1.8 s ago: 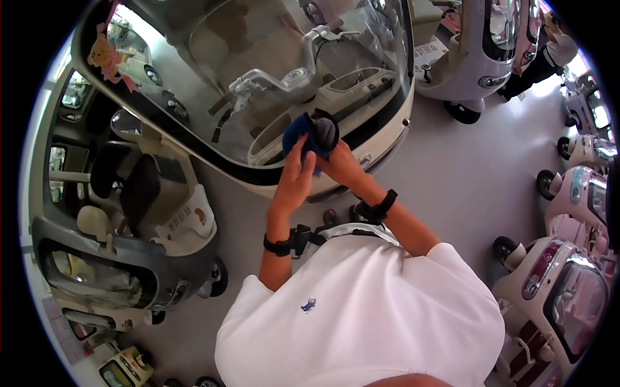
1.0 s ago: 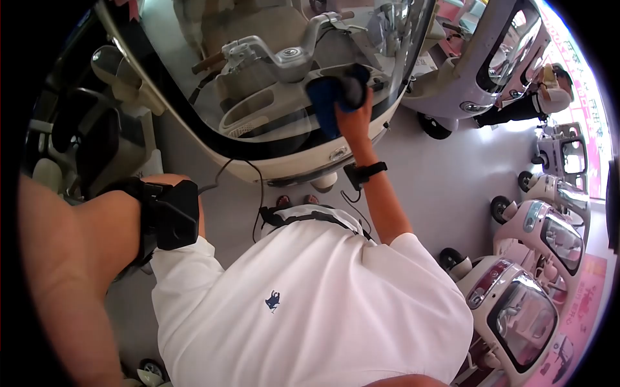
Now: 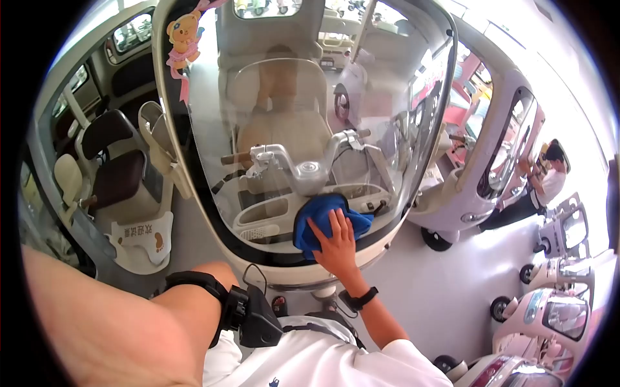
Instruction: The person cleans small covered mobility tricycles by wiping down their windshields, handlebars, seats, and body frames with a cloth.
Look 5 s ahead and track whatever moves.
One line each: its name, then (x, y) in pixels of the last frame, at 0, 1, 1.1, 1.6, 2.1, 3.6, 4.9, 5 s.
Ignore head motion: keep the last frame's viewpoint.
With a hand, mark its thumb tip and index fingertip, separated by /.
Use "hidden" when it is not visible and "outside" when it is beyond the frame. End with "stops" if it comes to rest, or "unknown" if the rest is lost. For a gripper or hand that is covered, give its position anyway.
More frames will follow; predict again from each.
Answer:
blue and grey cleaning cloth: (327, 221) (366, 243) (369, 241) (410, 158) (388, 162) (383, 185) (385, 181) (385, 180)
left hand: outside (551, 257)/(541, 255) (515, 234)/(500, 233) (416, 243)/(403, 223) (417, 241)/(411, 227) (414, 257)/(406, 250) (404, 251)/(396, 248) (406, 261)/(398, 256)
right hand: (317, 245)/(314, 219) (364, 254)/(363, 234) (366, 250)/(367, 230) (423, 147)/(427, 127) (386, 169)/(405, 139) (391, 170)/(396, 156) (385, 173)/(403, 154) (384, 176)/(399, 156)

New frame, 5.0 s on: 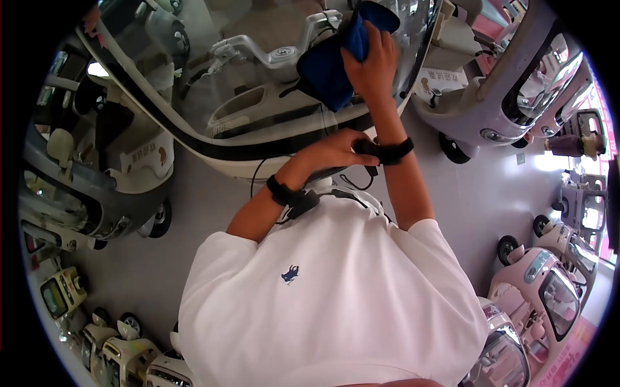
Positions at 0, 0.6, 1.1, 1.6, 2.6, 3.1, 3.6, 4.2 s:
blue and grey cleaning cloth: (342, 54) (335, 88) (319, 94) (313, 97) (390, 106) (394, 94) (470, 78) (517, 102)
left hand: (376, 163)/(371, 155) (331, 115)/(326, 115) (333, 145)/(339, 129) (384, 174)/(390, 135) (452, 171)/(460, 151) (444, 142)/(443, 126) (479, 100)/(479, 82) (523, 89)/(520, 83)
right hand: (342, 50)/(362, 24) (322, 101)/(335, 65) (314, 123)/(300, 98) (317, 119)/(296, 98) (394, 109)/(390, 94) (394, 103)/(396, 76) (465, 91)/(471, 73) (513, 99)/(517, 104)

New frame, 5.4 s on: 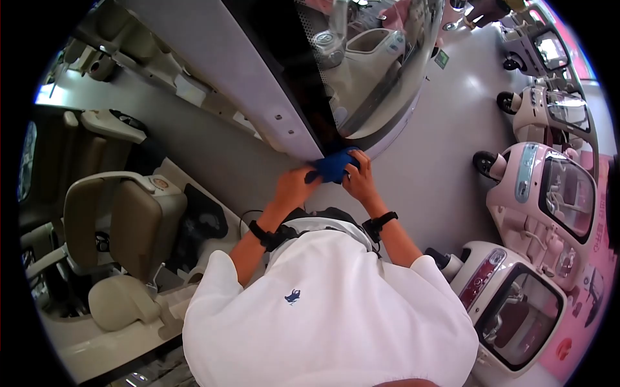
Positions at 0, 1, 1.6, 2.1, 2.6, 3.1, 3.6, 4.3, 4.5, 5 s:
blue and grey cleaning cloth: (334, 165) (372, 150) (381, 153) (403, 136) (423, 105) (438, 57) (451, 24) (439, 34) (443, 30) (446, 15)
left hand: (321, 178)/(314, 171) (394, 169)/(365, 148) (389, 162)/(371, 148) (403, 152)/(393, 132) (417, 111)/(403, 105) (439, 67)/(428, 58) (457, 36)/(448, 22) (446, 42)/(439, 31) (447, 40)/(441, 29) (455, 21)/(449, 15)
right hand: (346, 172)/(344, 167) (385, 152)/(386, 143) (391, 160)/(392, 149) (410, 131)/(413, 123) (428, 125)/(430, 105) (440, 72)/(445, 49) (449, 39)/(456, 18) (441, 44)/(437, 29) (448, 40)/(442, 24) (448, 24)/(442, 14)

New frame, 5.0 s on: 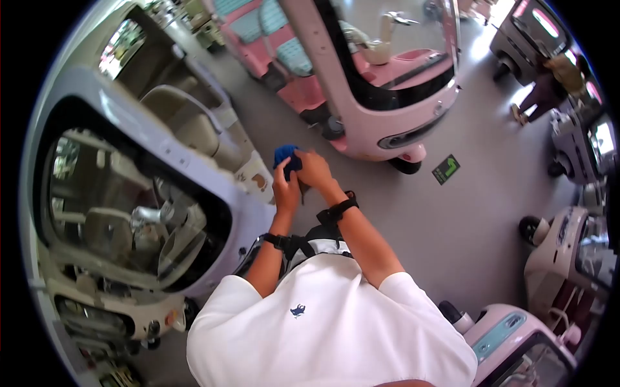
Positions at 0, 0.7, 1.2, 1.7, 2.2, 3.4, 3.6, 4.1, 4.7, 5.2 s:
blue and grey cleaning cloth: (288, 160) (368, 82) (373, 96) (370, 95) (421, 105) (448, 61) (450, 80) (459, 50) (463, 40) (465, 58)
left hand: (292, 170)/(289, 159) (372, 96)/(371, 80) (373, 112)/(378, 96) (378, 106)/(372, 94) (420, 112)/(419, 101) (450, 63)/(450, 56) (454, 82)/(452, 76) (462, 52)/(453, 43) (471, 47)/(458, 41) (472, 58)/(461, 58)
right hand: (295, 173)/(295, 153) (370, 101)/(382, 81) (378, 112)/(386, 96) (380, 111)/(380, 98) (424, 118)/(425, 107) (445, 79)/(447, 71) (445, 95)/(446, 91) (463, 62)/(461, 50) (468, 48)/(465, 38) (471, 66)/(464, 59)

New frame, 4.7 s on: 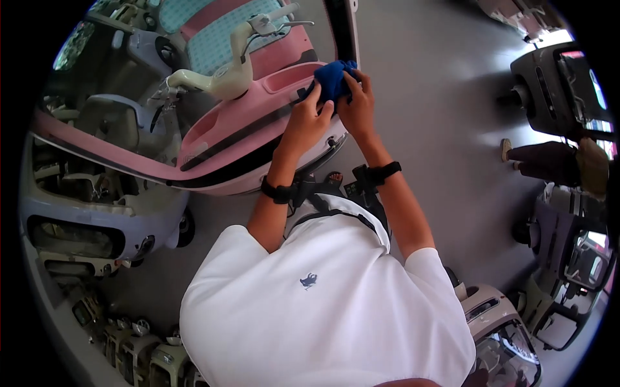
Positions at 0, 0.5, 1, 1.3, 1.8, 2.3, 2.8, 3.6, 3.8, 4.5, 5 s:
blue and grey cleaning cloth: (332, 81) (360, 101) (354, 87) (350, 32) (348, 41) outside (358, 47) outside outside hidden hidden
left hand: (331, 103)/(318, 84) (366, 107)/(350, 101) (365, 97)/(342, 84) (368, 48)/(337, 27) (377, 53)/(332, 39) outside (375, 74)/(360, 45) (371, 30)/(359, 4) outside unknown
right hand: (347, 95)/(346, 74) (369, 115)/(365, 98) (362, 108)/(356, 88) (363, 45)/(356, 17) (365, 52)/(356, 25) outside (374, 49)/(364, 28) outside outside unknown

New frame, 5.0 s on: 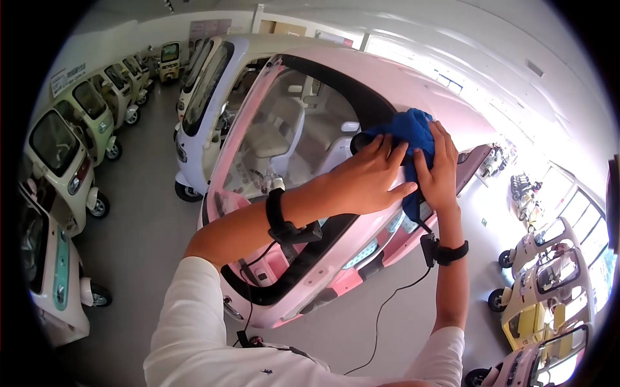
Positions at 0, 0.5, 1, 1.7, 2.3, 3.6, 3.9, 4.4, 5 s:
blue and grey cleaning cloth: (408, 138) (426, 112) (408, 152) (382, 169) (310, 287) (292, 296) (299, 296) (300, 300) (287, 316)
left hand: (410, 185)/(400, 144) (413, 148)/(413, 110) (389, 191)/(392, 164) (360, 232)/(367, 207) (289, 291)/(290, 287) (269, 296)/(273, 293) (277, 295)/(278, 293) (277, 294)/(276, 294) (273, 315)/(269, 314)
right hand: (420, 150)/(430, 123) (440, 107)/(440, 97) (401, 175)/(429, 148) (385, 187)/(396, 152) (312, 300)/(312, 286) (304, 308)/(299, 294) (303, 307)/(307, 293) (301, 312)/(307, 300) (293, 324)/(299, 313)

